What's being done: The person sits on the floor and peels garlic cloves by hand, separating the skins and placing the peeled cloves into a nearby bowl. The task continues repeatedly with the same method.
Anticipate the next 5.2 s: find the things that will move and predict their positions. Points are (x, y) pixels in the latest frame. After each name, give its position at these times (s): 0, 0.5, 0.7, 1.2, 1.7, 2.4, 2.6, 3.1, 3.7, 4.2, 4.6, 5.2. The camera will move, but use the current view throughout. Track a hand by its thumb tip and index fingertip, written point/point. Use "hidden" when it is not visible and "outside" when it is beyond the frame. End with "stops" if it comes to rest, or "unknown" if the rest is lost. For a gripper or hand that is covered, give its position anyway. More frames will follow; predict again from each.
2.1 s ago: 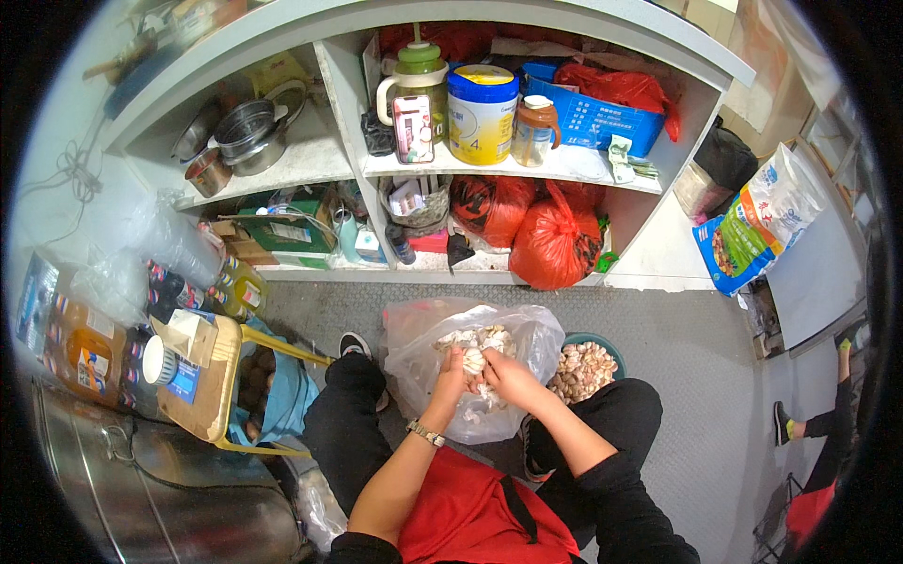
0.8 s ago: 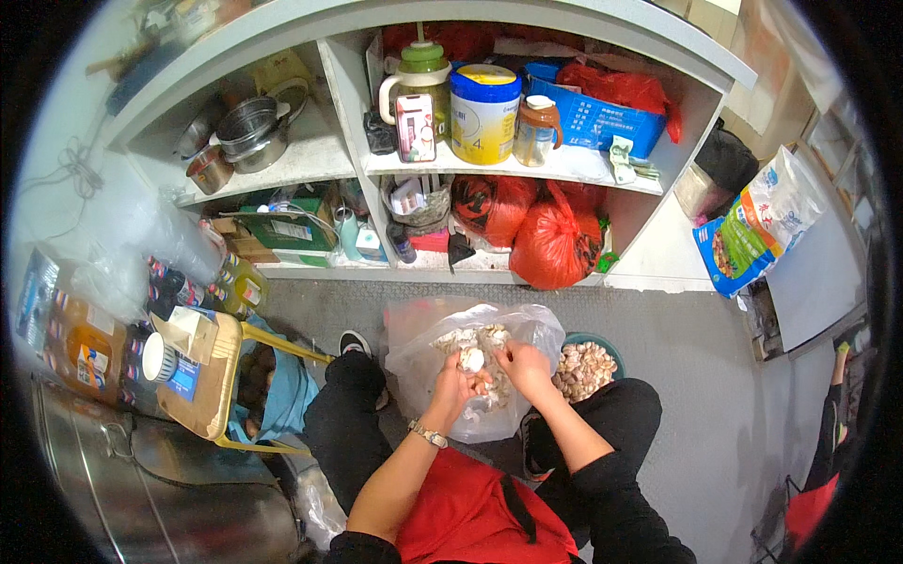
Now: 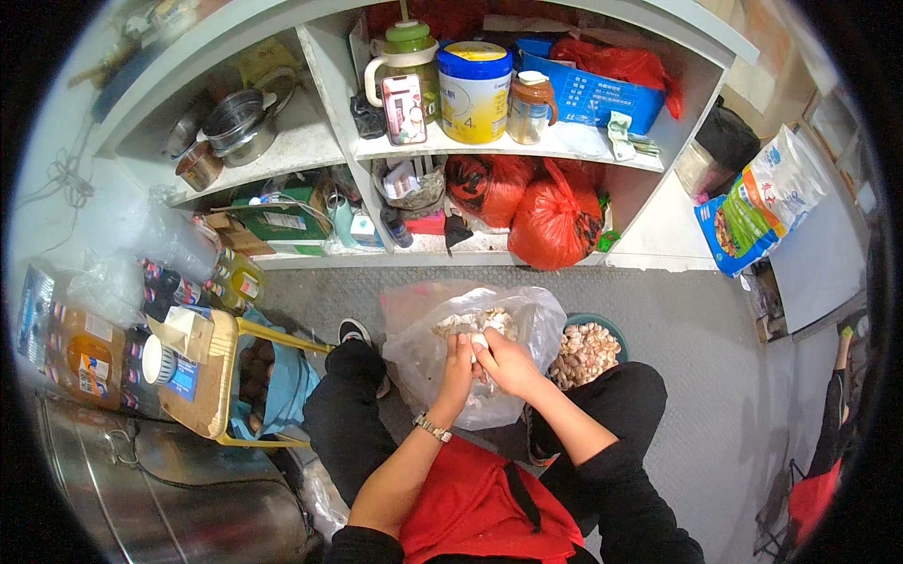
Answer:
right hand: (476, 346)/(488, 349) (482, 353)/(491, 350) (482, 353)/(490, 349) (480, 353)/(487, 354) (491, 339)/(492, 349) (500, 332)/(510, 337) (486, 345)/(492, 335) (483, 346)/(483, 335) (485, 342)/(489, 333) (485, 340)/(490, 336) (488, 339)/(493, 337) (501, 336)/(506, 331)

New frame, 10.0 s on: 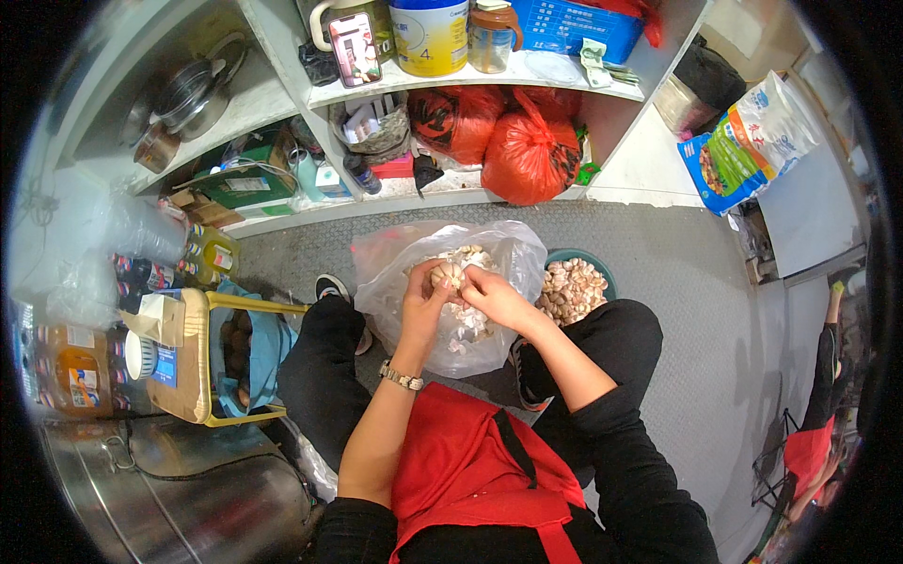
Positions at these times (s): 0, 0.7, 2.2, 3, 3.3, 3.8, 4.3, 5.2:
garlic bulb: (447, 276) (450, 278) (435, 275) (447, 283) (452, 289) (447, 297) (428, 296) (425, 303)
small cluster of garlic cloves: hidden hidden hidden hidden hidden (463, 293) (462, 278) (590, 276)
left hand: (448, 279)/(444, 262) (434, 273)/(443, 266) (420, 273)/(440, 270) (441, 275)/(444, 272) (442, 278)/(449, 280) (425, 281)/(442, 287) (411, 273)/(434, 277) (415, 284)/(434, 287)
right hand: (461, 287)/(468, 289) (468, 283)/(474, 282) (477, 277)/(485, 274) (450, 298)/(452, 266) (448, 300)/(446, 275) (465, 282)/(456, 273) (471, 264)/(448, 264) (598, 257)/(585, 259)

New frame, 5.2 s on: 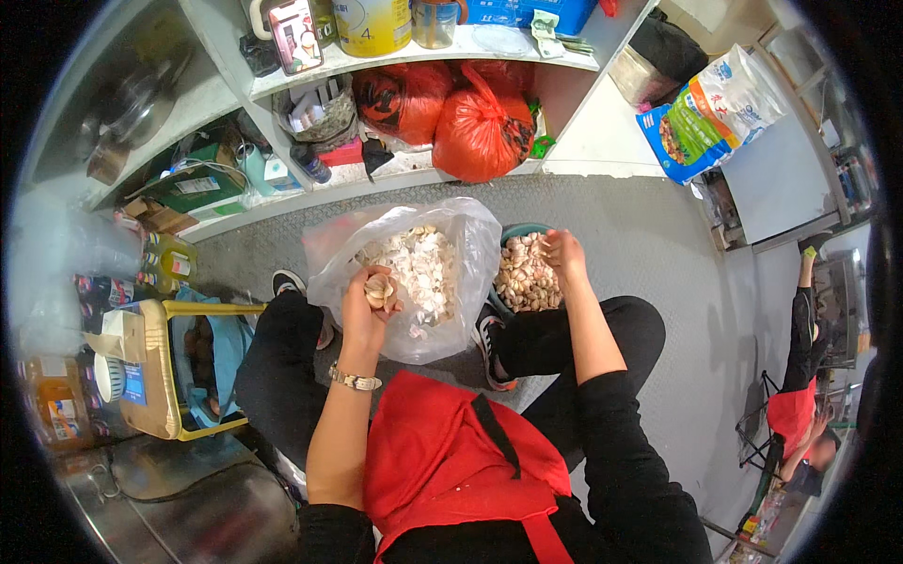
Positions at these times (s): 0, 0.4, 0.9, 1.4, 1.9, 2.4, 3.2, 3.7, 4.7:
garlic bulb: (378, 290) (398, 281) (388, 270) (383, 271) (383, 286) (380, 280) (398, 277) (391, 274) (386, 277)
left hand: (366, 271)/(386, 273) (381, 276)/(401, 259) (377, 270)/(376, 243) (371, 265)/(377, 269) (355, 265)/(380, 272) (397, 278)/(379, 267) (407, 285)/(393, 262) (397, 276)/(391, 264) (382, 267)/(391, 263)
right hand: (557, 229)/(544, 233) (548, 222)/(538, 218) (393, 272)/(406, 267) (385, 278)/(397, 280) (393, 276)/(397, 284) (415, 258)/(419, 249) (406, 252)/(388, 260) (407, 254)/(388, 257) (411, 248)/(405, 261)

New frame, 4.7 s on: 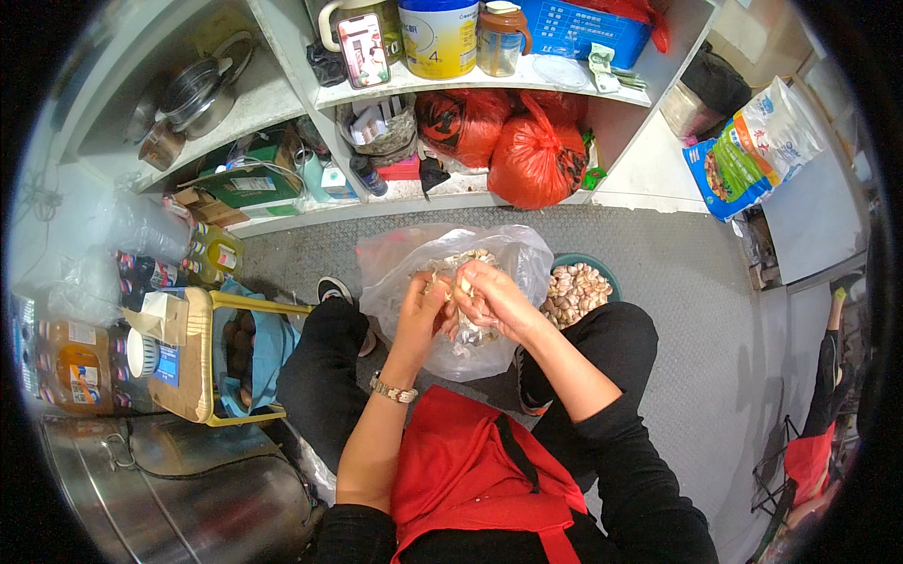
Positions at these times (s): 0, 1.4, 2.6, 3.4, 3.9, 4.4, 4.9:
garlic bulb: (443, 295) (441, 297) (446, 307) (448, 306) (431, 301) (449, 295) (498, 288)
left hand: (440, 285)/(448, 282) (443, 286)/(448, 295) (438, 286)/(452, 299) (440, 284)/(452, 298) (420, 282)/(435, 279) (428, 283)/(454, 275) (514, 306)/(527, 284)
right hand: (469, 270)/(462, 282) (456, 282)/(464, 303) (459, 293)/(462, 285) (458, 294)/(463, 286) (478, 284)/(488, 283) (451, 292)/(456, 285) (498, 251)/(475, 261)

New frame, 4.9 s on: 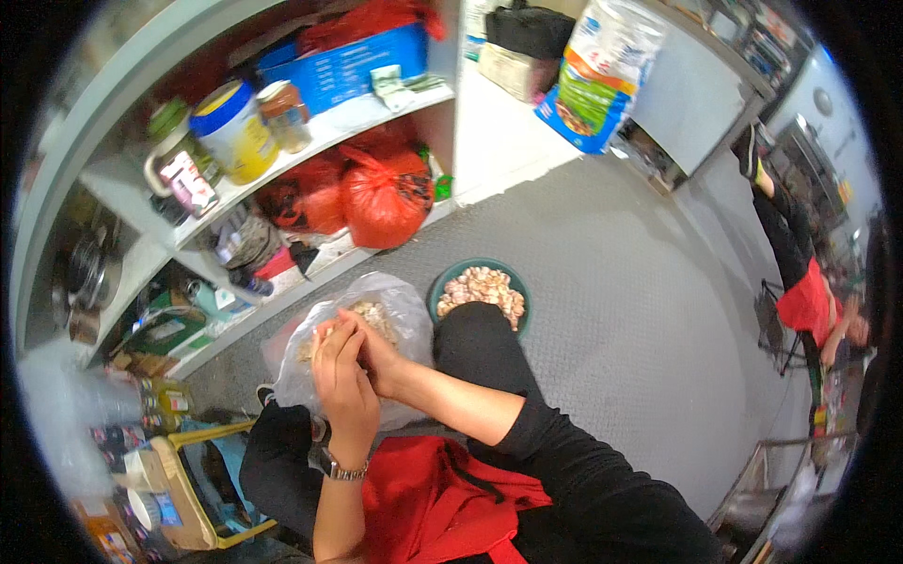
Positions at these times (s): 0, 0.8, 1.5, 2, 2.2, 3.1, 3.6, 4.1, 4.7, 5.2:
garlic bulb: hidden hidden hidden hidden hidden hidden hidden (312, 417) (342, 370) (358, 389)
clear plastic bag of whole garlic bulbs: hidden hidden (354, 548) (367, 536) (373, 532) (360, 538) outside (288, 562) stops
left hand: (355, 358)/(360, 333) (203, 529)/(203, 516) (356, 520)/(360, 515) (377, 538)/(378, 533) (387, 518)/(391, 517) (372, 520)/(370, 517) outside (313, 418)/(307, 400) (328, 367)/(326, 351) (348, 362)/(363, 368)
right hand: (344, 311)/(327, 330) (530, 289)/(515, 297) (536, 229)/(527, 232) (427, 228)/(422, 232) (453, 237)/(451, 240) (478, 262)/(474, 265) (360, 361)/(359, 364) (336, 389)/(334, 401) (351, 371)/(360, 376) (353, 384)/(348, 375)

